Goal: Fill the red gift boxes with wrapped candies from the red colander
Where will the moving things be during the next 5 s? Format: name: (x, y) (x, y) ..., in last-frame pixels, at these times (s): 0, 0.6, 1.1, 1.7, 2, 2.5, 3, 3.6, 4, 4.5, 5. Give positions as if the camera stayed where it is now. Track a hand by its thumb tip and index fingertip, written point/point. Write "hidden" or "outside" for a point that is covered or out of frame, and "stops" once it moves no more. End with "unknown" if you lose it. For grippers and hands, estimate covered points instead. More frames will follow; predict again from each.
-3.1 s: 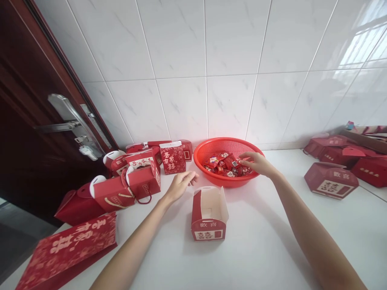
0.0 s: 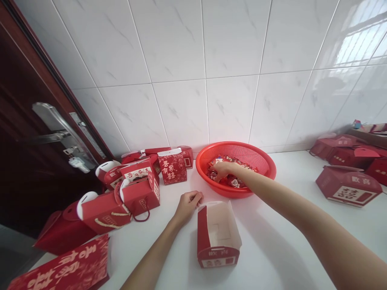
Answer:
small dark red wrapped candies: hidden hidden hidden hidden hidden hidden hidden hidden hidden (223, 159) (193, 195)
left hand: (203, 193)/(201, 203) (203, 193)/(201, 204) (203, 193)/(201, 203) (203, 193)/(201, 202) (203, 192)/(201, 202) (203, 192)/(201, 202) (203, 192)/(200, 202) (203, 193)/(201, 203) (203, 193)/(201, 203) (203, 193)/(201, 202) (191, 187)/(198, 191)

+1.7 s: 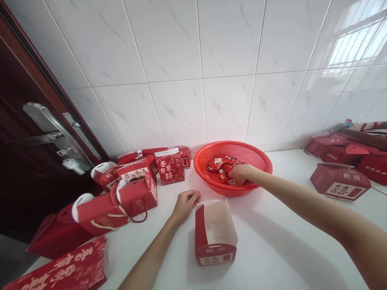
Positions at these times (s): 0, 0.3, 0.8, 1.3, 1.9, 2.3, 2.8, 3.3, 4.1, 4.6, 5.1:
small dark red wrapped candies: hidden hidden hidden hidden hidden hidden (220, 158) (191, 195) (193, 194) (196, 190) (198, 190)
left hand: (201, 192)/(199, 202) (200, 192)/(199, 201) (201, 192)/(199, 202) (201, 192)/(199, 202) (201, 192)/(199, 202) (201, 192)/(199, 202) (201, 193)/(199, 202) (189, 186)/(196, 191) (193, 190)/(194, 186) (195, 185)/(198, 188) (198, 186)/(200, 190)
right hand: (237, 189)/(234, 186) (229, 183)/(229, 183) (223, 175)/(221, 173) (231, 185)/(221, 185) (224, 173)/(222, 172) (224, 170)/(225, 169) (221, 161)/(225, 162) (200, 190)/(205, 189) (196, 188)/(197, 188) (227, 157)/(228, 157) unknown

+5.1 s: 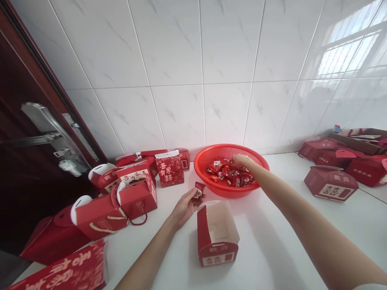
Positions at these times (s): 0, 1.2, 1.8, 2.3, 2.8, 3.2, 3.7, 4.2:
red snack packet with gold lettering: hidden (226, 173) (223, 156) (224, 161) (225, 162) (225, 162) (213, 160) (231, 150)

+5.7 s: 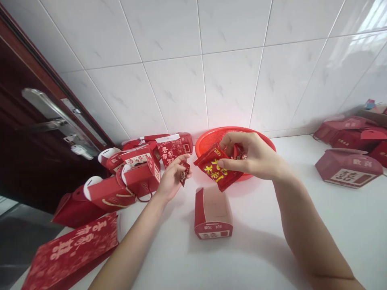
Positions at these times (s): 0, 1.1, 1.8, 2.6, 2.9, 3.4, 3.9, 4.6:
small red gift box with folding flaps: (213, 213) (213, 217) (215, 224) stops
small dark red wrapped candies: (184, 172) (193, 208) (191, 217) (193, 217) (192, 204) (191, 187) (187, 190) (187, 192)
red snack packet with gold lettering: (218, 168) (219, 203) (218, 220) (214, 215) stops
small bright red wrapped candy: (238, 151) hidden hidden (215, 195) (218, 191) (220, 179) (212, 177) (218, 209)
left hand: (187, 168)/(190, 160) (206, 219)/(197, 211) (206, 233)/(194, 219) (206, 226)/(201, 220) (210, 201)/(205, 207) (196, 181)/(203, 164) (206, 181)/(209, 190) (199, 188)/(209, 183)
right hand: (220, 163)/(228, 157) (222, 196)/(227, 196) (220, 202)/(216, 210) (217, 198)/(209, 200) (216, 196)/(207, 191) (217, 186)/(201, 170) (211, 187)/(197, 166) (225, 207)/(216, 215)

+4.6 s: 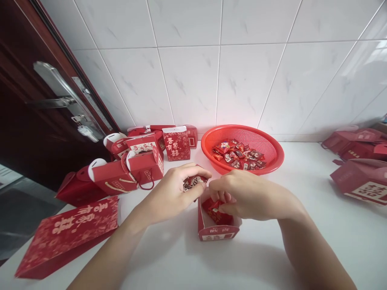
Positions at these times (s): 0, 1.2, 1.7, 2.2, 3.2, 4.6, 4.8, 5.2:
small red gift box with folding flaps: (218, 217) (218, 217) (217, 222) (216, 227) (214, 213) (216, 209) stops
small dark red wrapped candies: (192, 184) (218, 185) (211, 221) (208, 225) (210, 217) hidden hidden hidden
small bright red wrapped candy: (223, 205) (211, 222) hidden hidden hidden hidden hidden hidden
left hand: (205, 182)/(215, 178) (214, 198)/(210, 194) unknown
right hand: (230, 204)/(220, 210) (228, 183)/(230, 190) (221, 208)/(217, 218) (218, 207)/(221, 218) (215, 206)/(216, 211) (221, 220)/(222, 225) (220, 224)/(220, 229) (217, 228)/(222, 227)

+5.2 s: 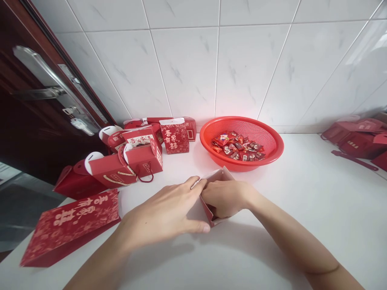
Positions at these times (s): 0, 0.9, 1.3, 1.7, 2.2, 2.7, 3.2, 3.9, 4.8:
small red gift box with folding flaps: (216, 200) (218, 200) (221, 200) (220, 202) (219, 204) (219, 204) (218, 204) (217, 207) (312, 174)
left hand: (209, 225)/(207, 190) (209, 224)/(211, 181) (217, 218)/(214, 184) (216, 187)/(215, 183) (220, 191)/(214, 171) (216, 191)/(214, 180) (220, 195)/(209, 196) (216, 196)/(212, 194) (221, 201)/(214, 196)
right hand: (216, 217)/(221, 216) (218, 203)/(217, 210) (235, 191)/(217, 190) (234, 195)/(230, 198) (226, 202)/(222, 201) (222, 202)/(230, 191) (222, 197)/(231, 188) (212, 212)/(213, 188) (314, 170)/(314, 158)

